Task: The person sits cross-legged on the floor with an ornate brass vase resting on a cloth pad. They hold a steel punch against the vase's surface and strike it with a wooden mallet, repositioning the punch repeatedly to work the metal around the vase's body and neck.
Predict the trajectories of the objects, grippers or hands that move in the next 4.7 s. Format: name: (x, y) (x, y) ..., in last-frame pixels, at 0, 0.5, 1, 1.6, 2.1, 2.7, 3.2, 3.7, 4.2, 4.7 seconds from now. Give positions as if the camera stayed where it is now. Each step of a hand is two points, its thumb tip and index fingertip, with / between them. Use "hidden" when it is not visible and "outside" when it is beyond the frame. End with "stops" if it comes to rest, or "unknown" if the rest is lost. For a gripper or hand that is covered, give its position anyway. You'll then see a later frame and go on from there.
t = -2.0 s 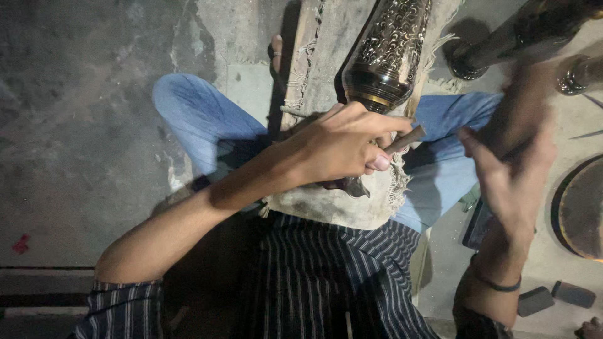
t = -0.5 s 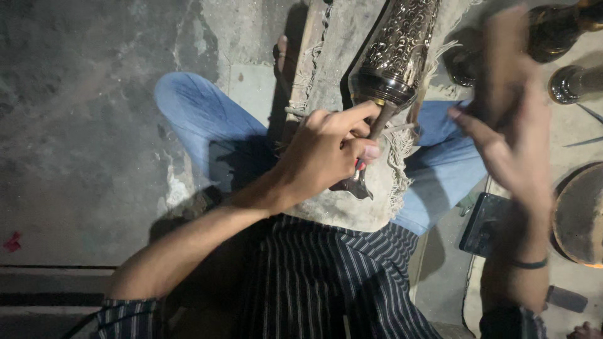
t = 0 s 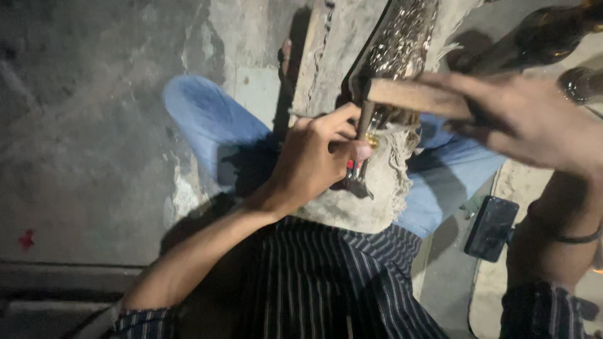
steel punch: (363, 132) (391, 141) (392, 143) (395, 151) (390, 142) (397, 149) (377, 136) (374, 135) (394, 149) (373, 134)
wooden mallet stick: (435, 102) (470, 110) (489, 108) (471, 141) (456, 134) (460, 127) (500, 70) (480, 86) (462, 146) (496, 151)
left hand: (373, 146)/(363, 131) (382, 155)/(399, 122) (386, 159)/(397, 125) (389, 168)/(406, 135) (384, 154)/(400, 134) (383, 153)/(411, 135) (375, 144)/(387, 124) (369, 144)/(380, 130) (382, 148)/(399, 139) (374, 151)/(379, 140)
right hand: (456, 128)/(436, 67) (442, 145)/(472, 101) (448, 145)/(478, 103) (434, 160)/(478, 117) (425, 162)/(458, 117) (450, 149)/(472, 98) (475, 128)/(485, 56) (463, 138)/(461, 68) (458, 169)/(486, 114) (462, 139)/(495, 122)

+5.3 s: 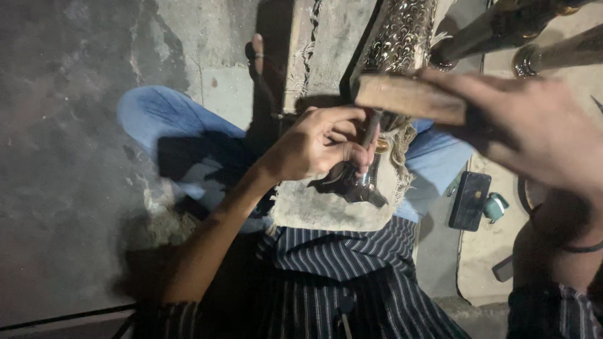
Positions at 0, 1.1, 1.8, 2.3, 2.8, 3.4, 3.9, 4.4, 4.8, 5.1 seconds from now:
steel punch: (369, 141) (358, 130) (372, 131) (375, 130) (379, 139) (358, 128) (362, 128) (362, 127) (354, 129) (348, 135)
wooden mallet stick: (429, 102) (420, 82) (420, 62) (505, 40) (441, 111) (482, 72) (452, 41) (413, 86) (408, 90) (424, 101)
left hand: (366, 153)/(374, 140) (366, 143)/(361, 134) (377, 152)/(383, 123) (372, 147)/(383, 120) (375, 156)/(382, 116) (358, 140)/(370, 128) (354, 144)/(368, 118) (370, 145)/(366, 133) (361, 144)/(358, 135) (349, 150)/(353, 141)
right hand: (447, 121)/(434, 53) (458, 97)/(431, 40) (436, 103)/(417, 25) (482, 118)/(479, 71) (464, 141)/(463, 97) (457, 126)/(484, 62) (472, 78)/(467, 56) (456, 104)/(420, 61) (447, 106)/(418, 49) (462, 135)/(429, 84)

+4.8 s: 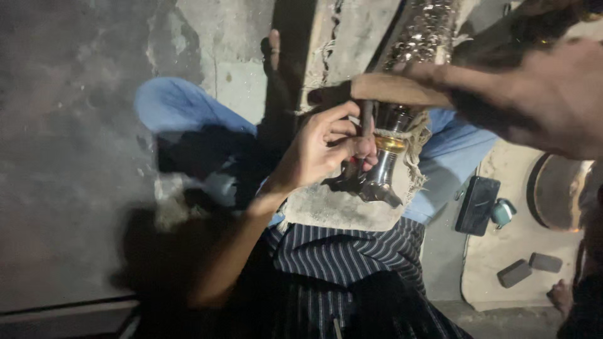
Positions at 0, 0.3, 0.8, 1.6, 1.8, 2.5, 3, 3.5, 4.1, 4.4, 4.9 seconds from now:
steel punch: (367, 129) (359, 134) (374, 125) (396, 137) (394, 136) (390, 146) (389, 141) (392, 145) (395, 140) (398, 140) (386, 135)
wooden mallet stick: (422, 92) (437, 103) (498, 132) (455, 129) (445, 133) (423, 153) (434, 161) (449, 148) (474, 147) (447, 145) (431, 113)
left hand: (372, 144)/(370, 135) (359, 150)/(364, 141) (381, 138)/(389, 118) (389, 136)/(406, 120) (377, 144)/(394, 127) (374, 145)/(392, 141) (372, 144)/(395, 126) (375, 144)/(402, 133) (376, 142)/(411, 122) (377, 134)/(408, 121) (361, 139)/(393, 119)
right hand: (460, 109)/(434, 51) (473, 139)/(442, 87) (450, 140)/(494, 113) (416, 149)/(457, 121) (406, 161)/(436, 125) (398, 172)/(436, 136) (401, 177)/(435, 144) (414, 160)/(451, 135) (425, 163)/(486, 137) (418, 162)/(464, 123) (434, 138)/(458, 98)

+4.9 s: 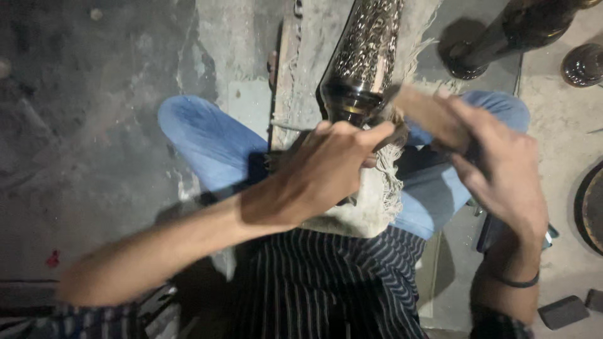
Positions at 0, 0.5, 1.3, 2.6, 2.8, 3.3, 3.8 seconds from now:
steel punch: (380, 143) (356, 142) (359, 170) (377, 141) (380, 145) (389, 148) (394, 163)
wooden mallet stick: (437, 120) (411, 78) (391, 145) (494, 146) (502, 136) (491, 130) (448, 161)
left hand: (353, 147)/(387, 127) (356, 153)/(354, 137) (352, 181)/(357, 172) (370, 158)/(387, 130) (365, 160)/(393, 136) (370, 150)/(401, 133) (374, 170)/(406, 149)
right hand: (443, 146)/(465, 103) (452, 125)/(442, 55) (447, 152)/(408, 106) (459, 121)/(509, 110) (455, 126)/(486, 112) (439, 160)/(471, 114) (422, 179)/(459, 153)

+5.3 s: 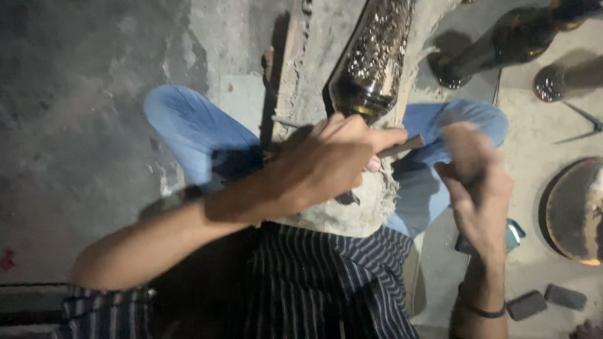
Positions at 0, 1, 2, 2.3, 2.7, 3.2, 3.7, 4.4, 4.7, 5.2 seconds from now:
steel punch: (392, 151) (356, 138) (378, 141) (382, 142) (390, 150) (398, 168) (399, 150) (398, 150) (388, 145) (360, 135)
wooden mallet stick: (467, 155) (387, 98) (468, 141) (517, 118) (485, 143) (459, 186) (490, 153) (455, 136) (487, 129) (436, 71)
left hand: (368, 158)/(402, 136) (357, 148)/(353, 141) (369, 152)/(386, 121) (384, 157)/(395, 124) (380, 164)/(406, 127) (375, 176)/(408, 151) (386, 163)/(417, 134) (387, 163)/(411, 130) (377, 157)/(398, 130) (360, 144)/(361, 133)
right hand: (443, 176)/(466, 137) (434, 108)/(408, 49) (425, 160)/(455, 136) (454, 150)/(505, 111) (433, 166)/(475, 125) (437, 185)/(453, 168) (450, 168)/(497, 142) (454, 161)/(495, 108) (466, 154)/(496, 116) (458, 107)/(443, 46)

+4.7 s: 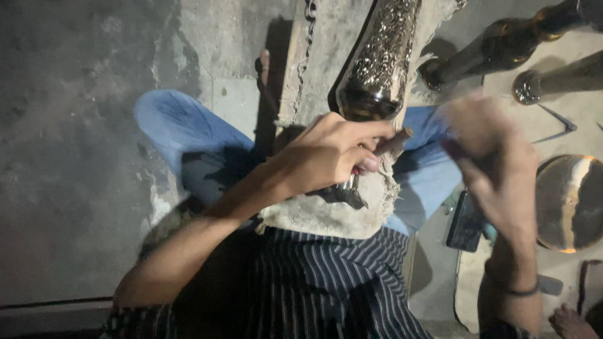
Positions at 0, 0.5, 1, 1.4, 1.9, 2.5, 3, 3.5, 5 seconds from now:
steel punch: (385, 147) (359, 138) (339, 138) (312, 131) (375, 142) (384, 145) (390, 155) (388, 166) (383, 147)
wooden mallet stick: (476, 130) (430, 76) (359, 80) (477, 59) (463, 153) (512, 105) (528, 130) (452, 166) (551, 96)
left hand: (376, 159)/(395, 132) (359, 147)/(360, 136) (345, 149)/(339, 144) (329, 138)/(324, 129) (370, 157)/(384, 130) (368, 155)/(391, 130) (373, 158)/(403, 142) (372, 166)/(401, 160) (370, 154)/(391, 130)
right hand: (457, 154)/(484, 118) (450, 110)/(438, 52) (424, 87)/(385, 58) (457, 116)/(465, 48) (429, 141)/(468, 123) (464, 143)/(486, 124) (458, 159)/(489, 101) (460, 184)/(476, 151) (483, 143)/(508, 100)

